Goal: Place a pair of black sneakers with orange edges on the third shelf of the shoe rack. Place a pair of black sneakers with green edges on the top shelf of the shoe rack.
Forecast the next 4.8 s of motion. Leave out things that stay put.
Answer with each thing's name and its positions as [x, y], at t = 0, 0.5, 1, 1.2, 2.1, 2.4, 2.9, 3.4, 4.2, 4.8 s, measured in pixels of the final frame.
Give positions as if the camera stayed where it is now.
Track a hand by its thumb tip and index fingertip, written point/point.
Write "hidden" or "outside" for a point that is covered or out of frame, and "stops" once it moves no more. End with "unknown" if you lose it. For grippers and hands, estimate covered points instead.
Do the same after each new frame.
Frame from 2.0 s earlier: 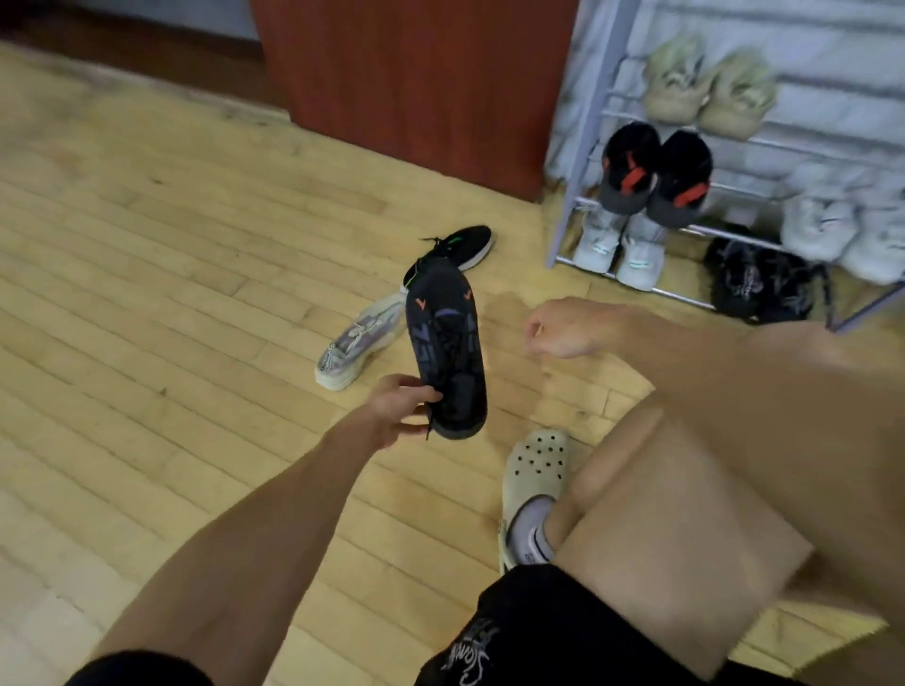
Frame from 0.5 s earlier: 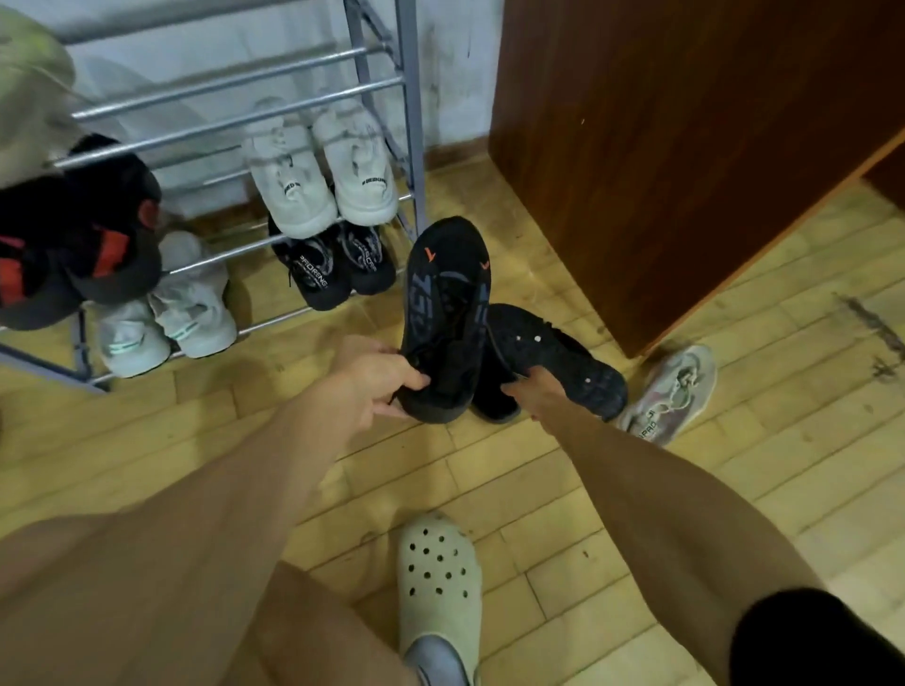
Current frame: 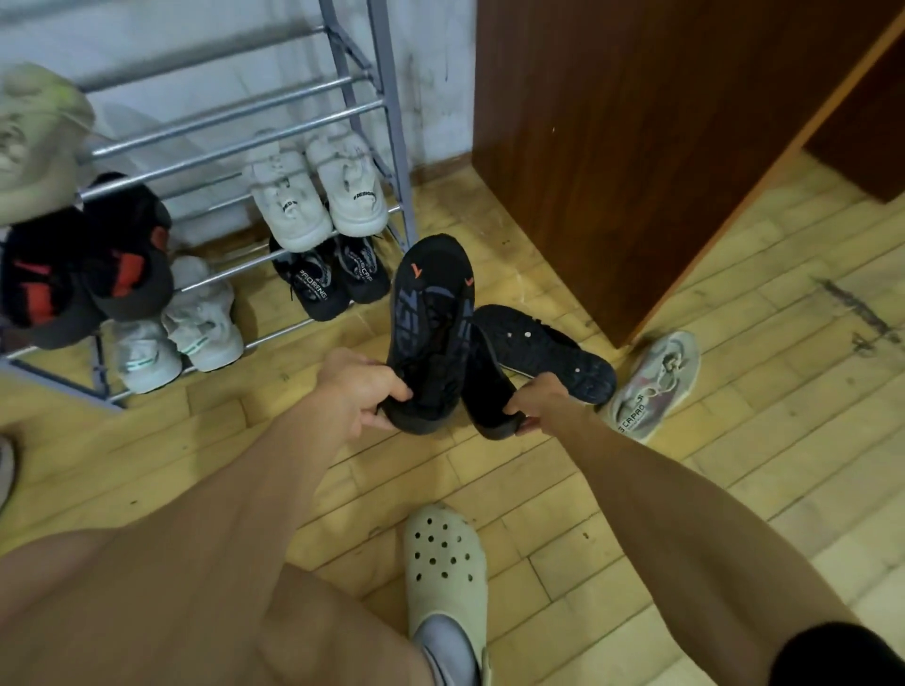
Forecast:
black sneaker with orange accents: [430, 334] [303, 262] [232, 127] [230, 96] [245, 94] stops
black sneaker with orange accents: [488, 385] [450, 274] [332, 103] [316, 72] stops
black sneaker with green accents: [544, 352] [544, 352] [544, 352] [544, 352] [544, 352] [544, 352] [544, 352] [535, 347] [460, 401] [446, 390]
left hand: [410, 400]/[404, 377] [288, 361]/[290, 344] [211, 171]/[205, 167] [219, 120]/[205, 115] [218, 111]/[224, 124] [232, 105]/[233, 103] [512, 296]/[524, 289] [470, 388]/[474, 381] [435, 410]/[442, 408] [388, 395]/[399, 396]
right hand: [508, 416]/[515, 408] [533, 340]/[521, 313] [368, 155]/[376, 146] [342, 115]/[357, 114] [345, 77]/[343, 89] [374, 96]/[367, 91] [570, 317]/[570, 320] [555, 411]/[572, 356] [515, 414]/[514, 426] [479, 443]/[473, 433]

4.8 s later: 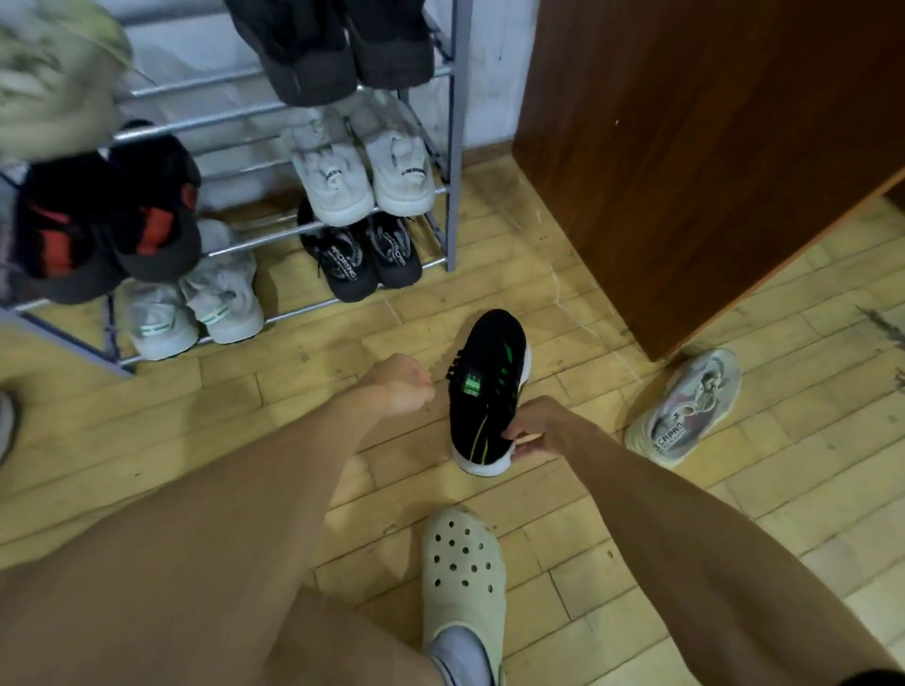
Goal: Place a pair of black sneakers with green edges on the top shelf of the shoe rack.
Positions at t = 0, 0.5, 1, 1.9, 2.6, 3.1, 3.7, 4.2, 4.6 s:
black sneaker with green accents: [488, 390] [213, 285] outside [12, 497] [29, 473] outside outside outside outside
left hand: [427, 390]/[437, 391] outside unknown
right hand: [510, 447]/[503, 436] [360, 325]/[341, 274] outside [90, 497]/[104, 503] [97, 476]/[114, 465] outside outside outside outside

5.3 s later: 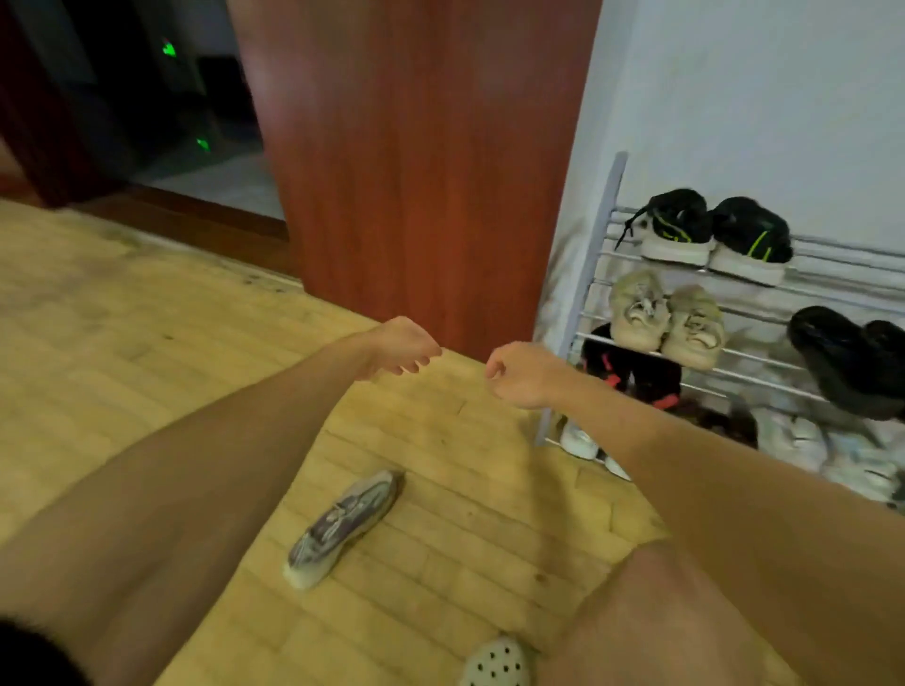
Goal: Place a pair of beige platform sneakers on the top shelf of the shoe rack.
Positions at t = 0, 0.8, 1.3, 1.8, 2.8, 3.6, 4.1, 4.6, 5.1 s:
beige platform sneaker: [341, 528] [348, 525] [399, 507] [691, 348] outside outside outside outside outside
left hand: [440, 349]/[440, 356] [310, 548]/[300, 555] [392, 549]/[378, 535] [659, 427]/[640, 397] outside outside outside outside outside
right hand: [496, 378]/[491, 378] [439, 544]/[435, 541] [481, 512]/[477, 522] [671, 432]/[674, 415] outside outside outside outside outside

